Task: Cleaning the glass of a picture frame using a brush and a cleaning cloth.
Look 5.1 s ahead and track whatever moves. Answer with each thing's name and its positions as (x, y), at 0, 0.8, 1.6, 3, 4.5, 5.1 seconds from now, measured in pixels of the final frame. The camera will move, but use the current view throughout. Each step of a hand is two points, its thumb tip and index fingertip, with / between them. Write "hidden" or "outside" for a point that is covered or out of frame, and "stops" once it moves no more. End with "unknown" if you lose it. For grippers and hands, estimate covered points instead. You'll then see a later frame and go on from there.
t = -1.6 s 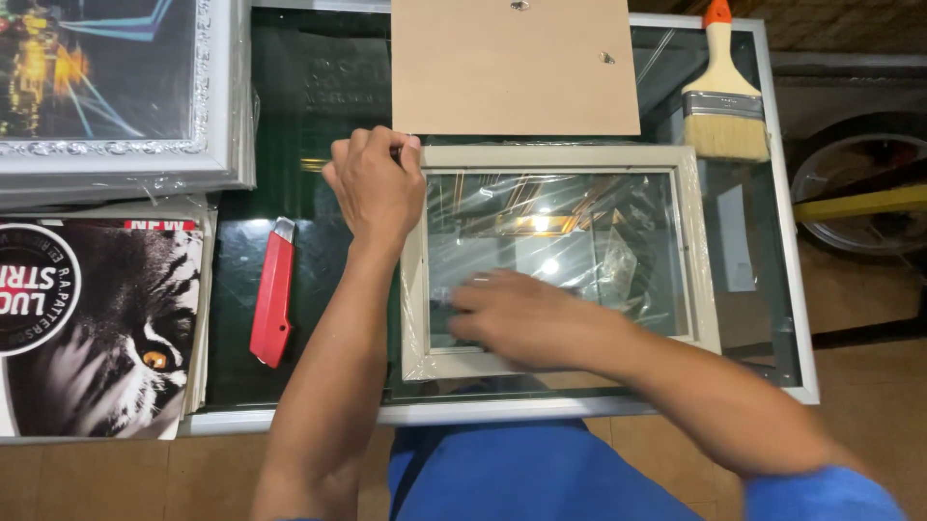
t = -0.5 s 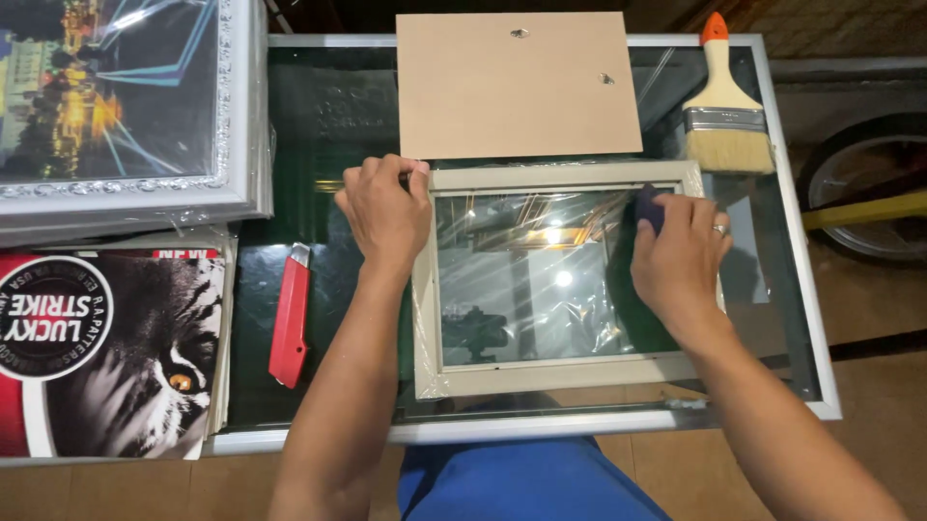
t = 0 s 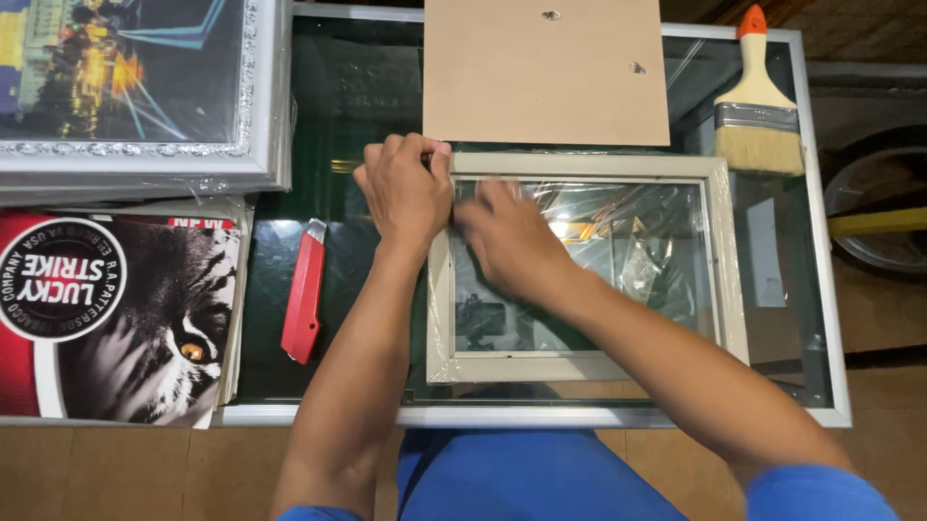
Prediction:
dark blue cleaning cloth: (471, 220) (642, 220) (495, 313) (474, 208) (473, 197) (714, 306)
right hand: (468, 233)/(464, 222) (636, 205)/(639, 195) (502, 329)/(485, 330) (464, 230)/(468, 191) (473, 222)/(478, 190) (691, 283)/(686, 265)

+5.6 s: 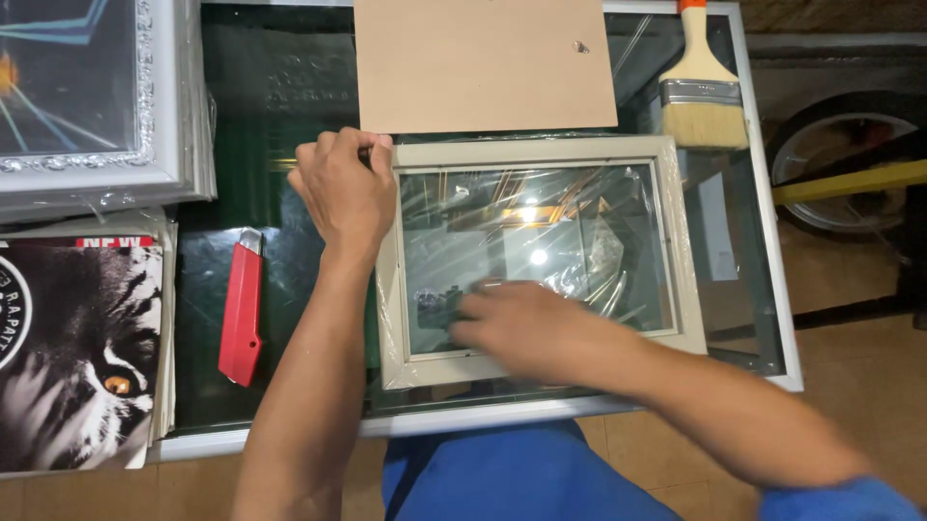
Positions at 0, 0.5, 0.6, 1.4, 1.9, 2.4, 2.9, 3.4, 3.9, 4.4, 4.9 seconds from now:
dark blue cleaning cloth: (466, 318) (636, 236) (571, 232) (457, 215) (434, 347) (461, 188) (663, 223) (530, 310) (647, 304) (419, 292) (569, 259)
right hand: (484, 336)/(469, 336) (621, 240)/(645, 218) (558, 248)/(564, 217) (460, 236)/(457, 200) (453, 370)/(437, 353) (466, 201)/(459, 183) (657, 206)/(649, 195) (556, 316)/(528, 314) (657, 309)/(631, 298) (443, 308)/(407, 296) (587, 274)/(568, 260)

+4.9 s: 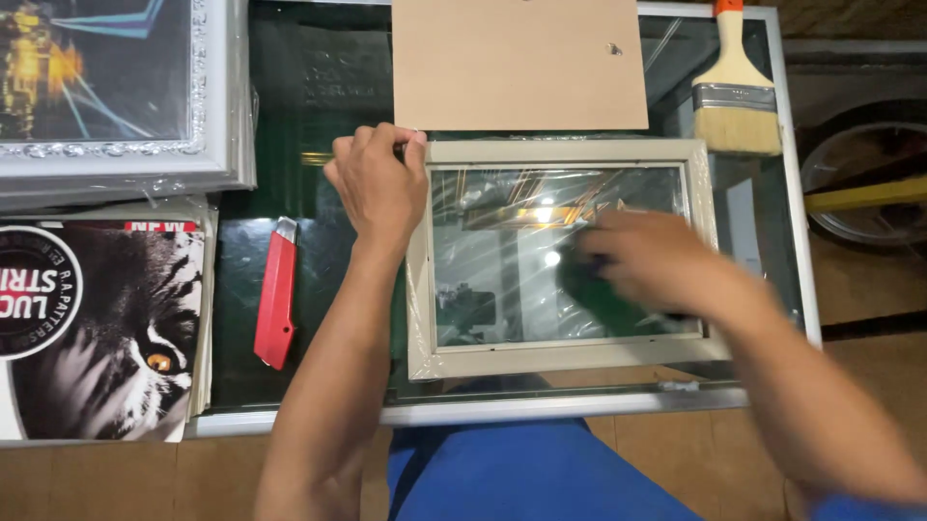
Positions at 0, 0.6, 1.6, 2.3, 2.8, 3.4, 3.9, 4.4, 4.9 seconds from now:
dark blue cleaning cloth: (597, 258) (680, 239) (441, 187) (429, 191) (681, 208) (620, 307) (561, 295) (470, 272) (657, 252)
right hand: (615, 273)/(595, 259) (684, 248)/(661, 225) (446, 195)/(441, 181) (435, 191)/(437, 180) (671, 183)/(669, 172) (638, 321)/(613, 308) (572, 305)/(564, 301) (492, 288)/(474, 283) (670, 254)/(641, 240)

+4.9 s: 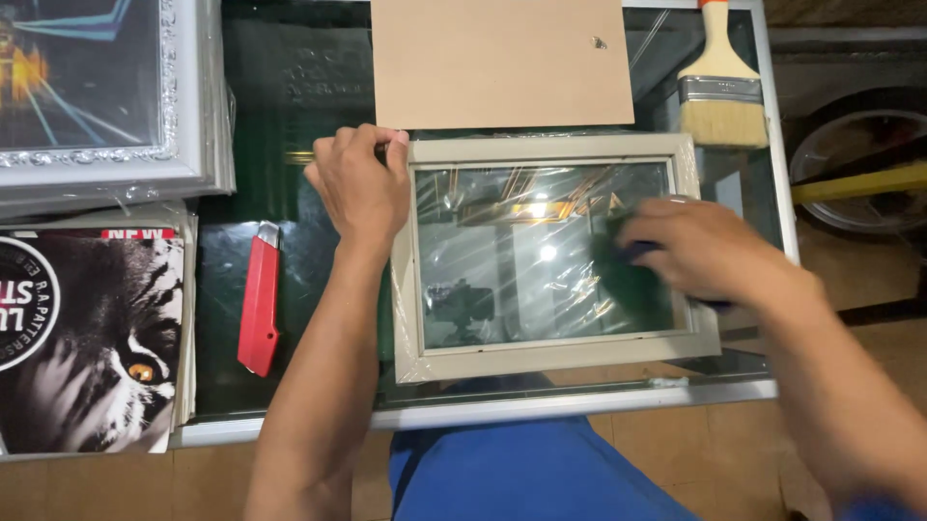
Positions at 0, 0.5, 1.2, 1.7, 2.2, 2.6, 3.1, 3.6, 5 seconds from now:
dark blue cleaning cloth: (645, 253) (594, 225) (581, 184) (426, 178) (438, 285) (497, 234) (692, 291) (465, 314) (437, 192)
right hand: (658, 256)/(629, 241) (594, 235)/(593, 226) (578, 192)/(578, 174) (426, 202)/(424, 182) (449, 301)/(443, 288) (490, 199)/(487, 191) (670, 266)/(657, 255) (491, 325)/(469, 323) (442, 204)/(447, 180)

